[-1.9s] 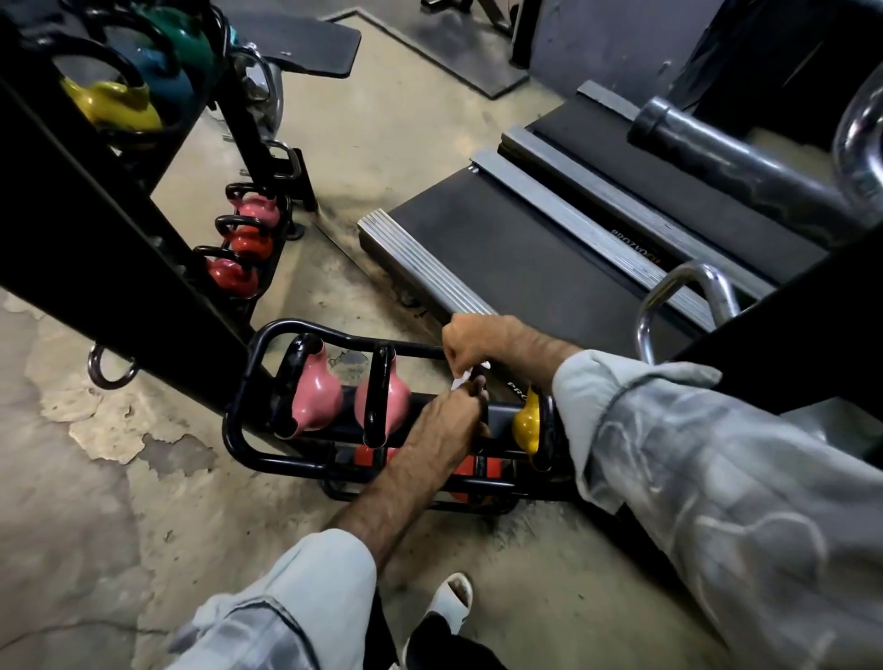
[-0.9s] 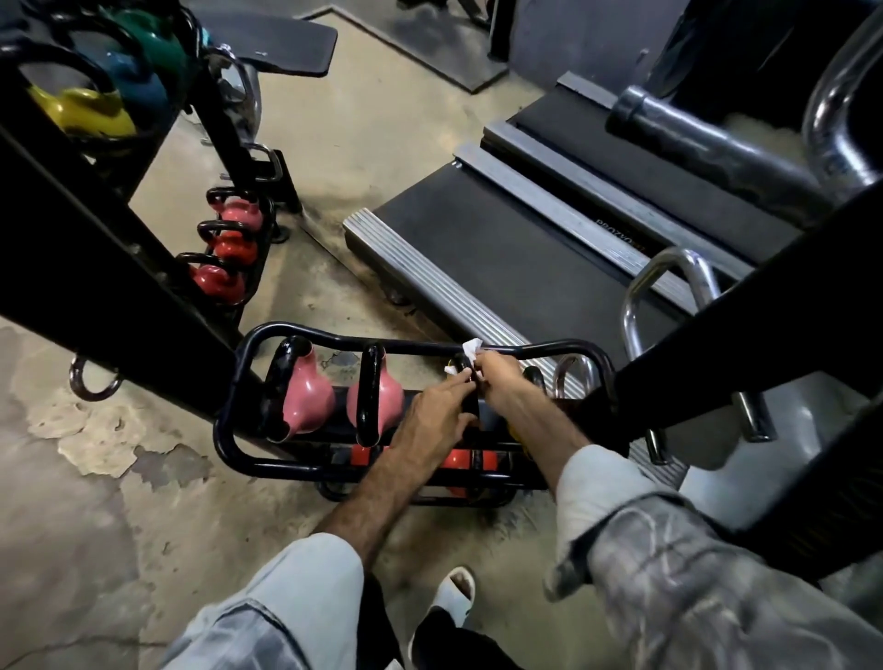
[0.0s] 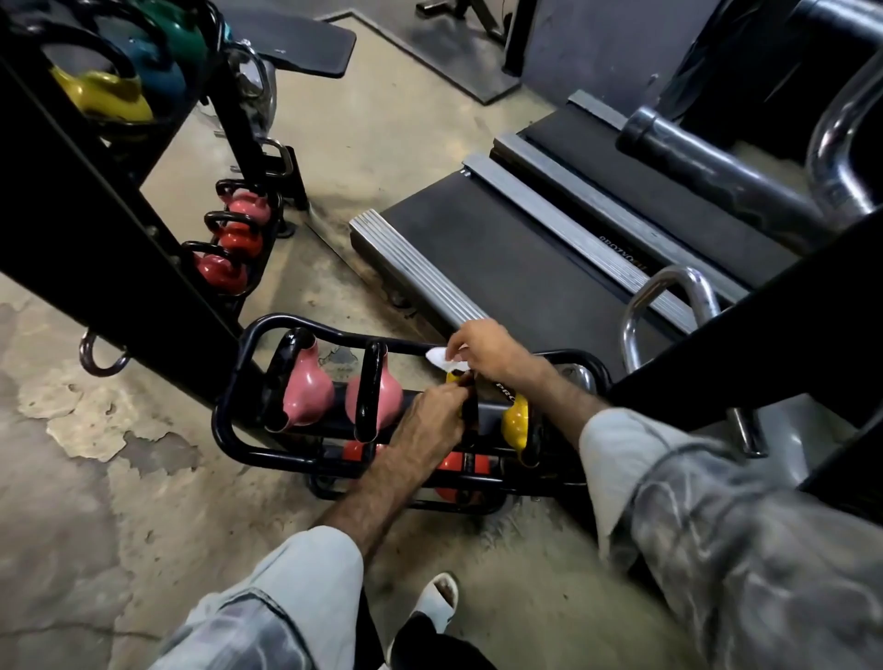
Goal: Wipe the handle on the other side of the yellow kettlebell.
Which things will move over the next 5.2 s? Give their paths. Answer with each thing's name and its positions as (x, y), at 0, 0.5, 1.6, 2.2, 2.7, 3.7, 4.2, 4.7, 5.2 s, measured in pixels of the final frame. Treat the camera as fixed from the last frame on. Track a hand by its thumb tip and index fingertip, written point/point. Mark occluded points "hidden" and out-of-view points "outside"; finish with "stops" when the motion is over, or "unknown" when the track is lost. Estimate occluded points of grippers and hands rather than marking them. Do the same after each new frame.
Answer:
white wipe: (446, 361) (462, 360) (551, 440) (553, 436) (558, 414) (535, 419) (522, 445) (547, 422) (551, 432)
left hand: (464, 415)/(473, 396) (465, 412)/(480, 382) (540, 422)/(544, 409) (541, 429)/(546, 414) (542, 418)/(549, 410) (534, 402)/(541, 401) (540, 400)/(545, 394) (531, 401)/(540, 397) (528, 397)/(543, 392)
right hand: (462, 356)/(450, 358) (475, 360)/(466, 357) (536, 461)/(547, 442) (546, 452)/(549, 438) (552, 422)/(553, 414) (528, 439)/(530, 423) (518, 467)/(526, 453) (546, 432)/(541, 426) (545, 432)/(544, 434)

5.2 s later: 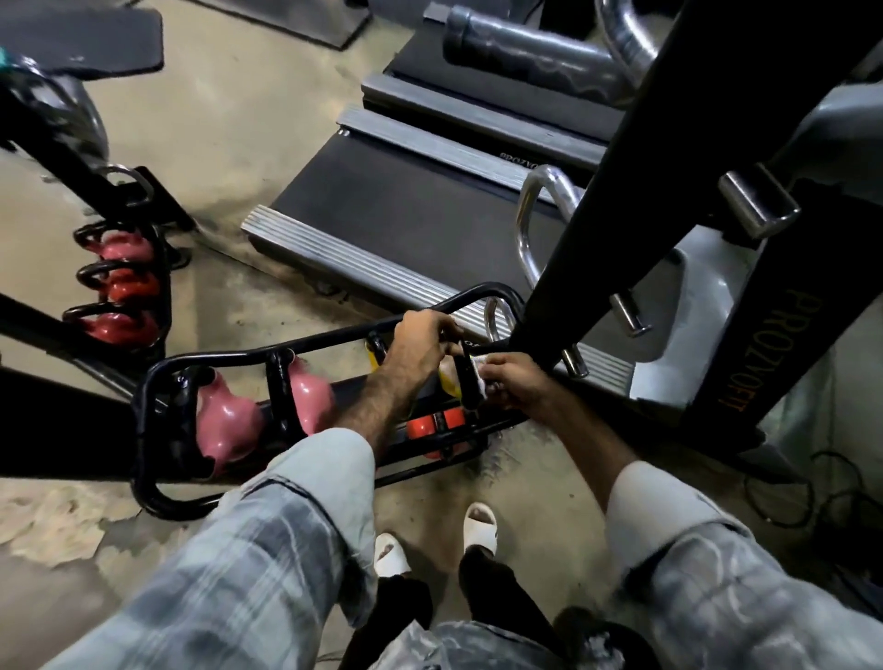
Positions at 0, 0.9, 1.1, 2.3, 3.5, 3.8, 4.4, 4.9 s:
white wipe: (480, 372) (466, 342) (446, 321) (430, 347) (443, 338) (437, 330) (468, 340) (451, 321)
left hand: (446, 347)/(459, 337) (463, 374)/(456, 351) (470, 383)/(457, 354) (474, 359)/(463, 372) (464, 368)/(465, 345) (467, 372)/(459, 334) (475, 366)/(449, 331) (473, 363)/(456, 329)
right hand: (476, 373)/(473, 376) (466, 343)/(463, 341) (451, 328)/(448, 325) (435, 338)/(430, 341) (458, 335)/(448, 337) (448, 320)/(443, 322) (461, 357)/(453, 348) (464, 335)/(455, 329)

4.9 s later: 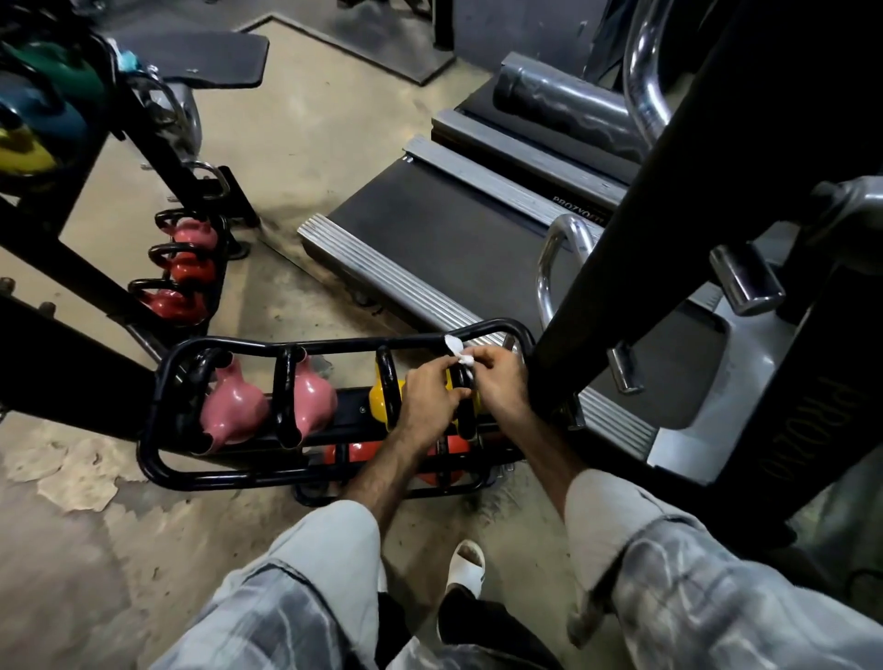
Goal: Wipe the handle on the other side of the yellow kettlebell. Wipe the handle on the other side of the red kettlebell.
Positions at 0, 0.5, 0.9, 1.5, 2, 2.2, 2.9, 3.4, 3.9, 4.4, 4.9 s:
white wipe: (458, 349) (468, 359) (431, 413) (311, 526) (342, 473) (339, 476) (354, 486) (336, 489) (327, 482) (328, 472) (333, 471)
left hand: (470, 394)/(460, 358) (466, 400)/(453, 363) (363, 426)/(372, 407) (259, 539)/(267, 532) (321, 467)/(333, 455) (327, 477)/(337, 461) (336, 464)/(337, 452) (333, 456)/(341, 448) stops
right hand: (468, 365)/(460, 358) (482, 363)/(470, 357) (439, 419)/(454, 385) (314, 526)/(313, 513) (346, 476)/(344, 468) (343, 480)/(340, 472) (351, 489)/(351, 485) (343, 497)/(336, 495) (334, 494)/(334, 489) (337, 477)/(334, 474) (352, 476)/(335, 475)

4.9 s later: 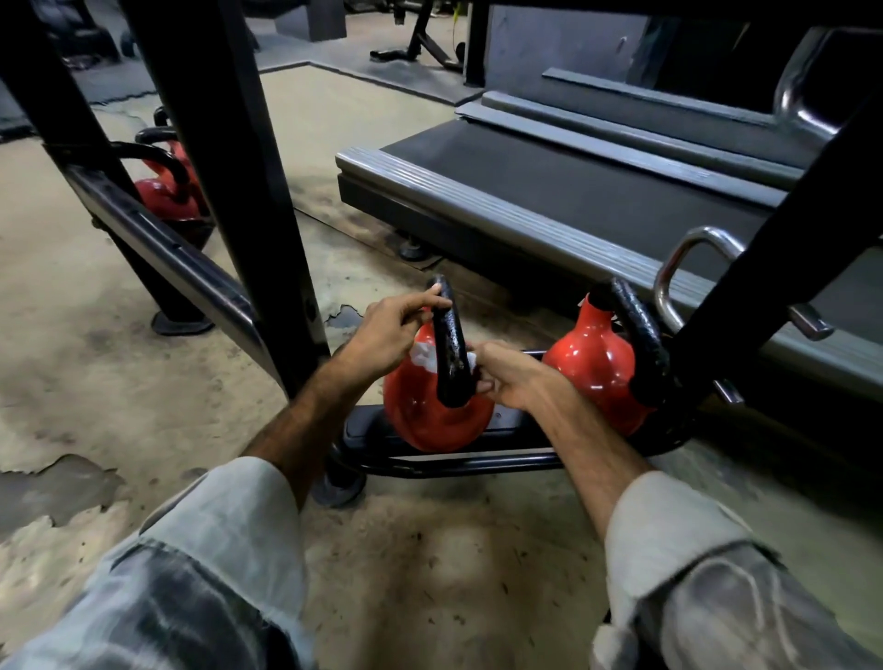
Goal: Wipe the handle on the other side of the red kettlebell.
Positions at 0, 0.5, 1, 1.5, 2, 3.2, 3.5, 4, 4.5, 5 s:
white wipe: (430, 356) (477, 371) (459, 336) (434, 330) (431, 337) (430, 343) (431, 315) (432, 306) (450, 266) (455, 273)
left hand: (424, 319)/(448, 304) (428, 314)/(450, 303) (431, 313)/(448, 293) (450, 370)/(443, 355) (451, 371)/(427, 346) (442, 347)/(457, 350) (434, 303)/(448, 313) (433, 300)/(439, 317) (453, 264)/(452, 283) (450, 266)/(454, 285)
right hand: (468, 373)/(439, 360) (466, 363)/(457, 362) (453, 339)/(453, 331) (454, 333)/(440, 313) (446, 338)/(438, 335) (442, 398)/(457, 327) (441, 396)/(460, 333) (436, 372)/(455, 311) stops

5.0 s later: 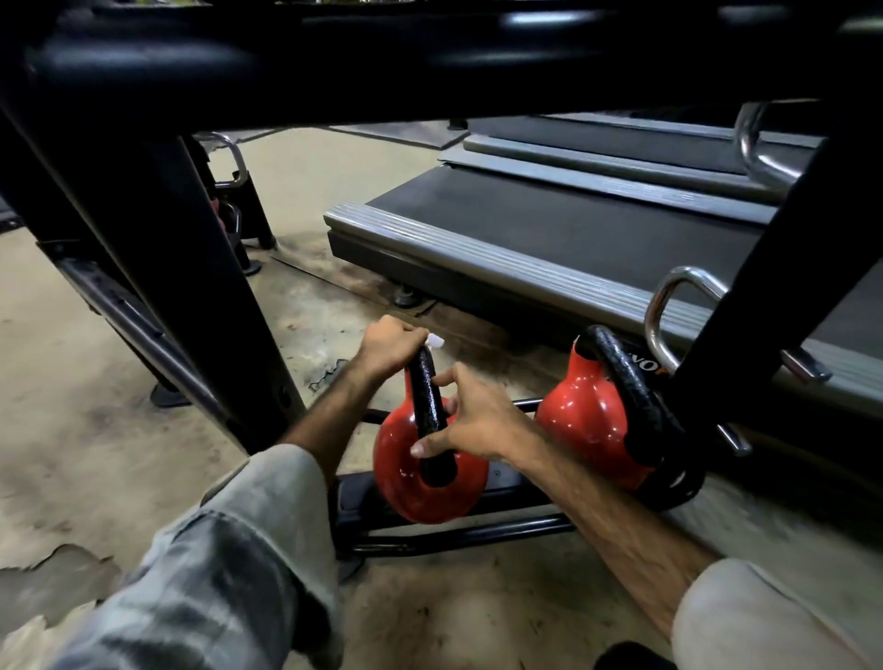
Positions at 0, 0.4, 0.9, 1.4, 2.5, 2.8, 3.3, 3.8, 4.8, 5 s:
white wipe: (432, 340) (430, 338) (419, 343) (409, 348) (428, 344) (458, 361) (439, 354) (439, 352) (664, 456) (663, 400)
left hand: (426, 333)/(432, 351) (431, 355)/(435, 348) (442, 356)/(429, 355) (406, 353)/(413, 368) (430, 340)/(433, 345) (436, 387)/(431, 363) (435, 398)/(427, 371) (432, 401)/(431, 372) (628, 397)/(638, 370) (644, 402)/(645, 373)
right hand: (411, 451)/(433, 382) (410, 454)/(433, 383) (408, 451)/(433, 381) (412, 452)/(432, 384) (431, 372)/(434, 345) (462, 373)/(463, 359) (433, 360)/(440, 355) (434, 365)/(437, 362) (665, 464)/(670, 454) (666, 404)/(665, 398)

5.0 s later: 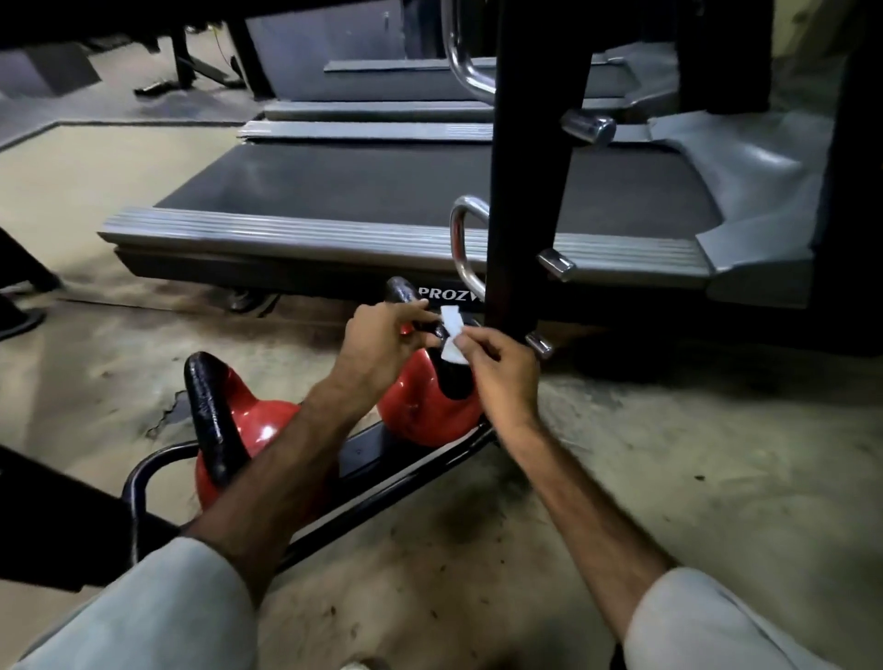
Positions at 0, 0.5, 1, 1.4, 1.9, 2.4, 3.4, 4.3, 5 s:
white wipe: (453, 334) (430, 320) (442, 341) (426, 366) (423, 368) (420, 370) (423, 319) (402, 296) (431, 312)
left hand: (437, 342)/(433, 314) (430, 339)/(430, 297) (415, 322)/(418, 297) (400, 319)/(418, 297) (394, 319)/(418, 299) (390, 323)/(419, 300) (383, 328)/(407, 287) (449, 343)/(419, 339) (447, 344)/(416, 321)
right hand: (456, 337)/(455, 332) (435, 323)/(431, 316) (450, 350)/(448, 339) (443, 382)/(435, 373) (445, 385)/(458, 379) (433, 381)/(436, 371) (415, 321)/(435, 331) (426, 308)/(419, 304) (438, 312)/(435, 302)

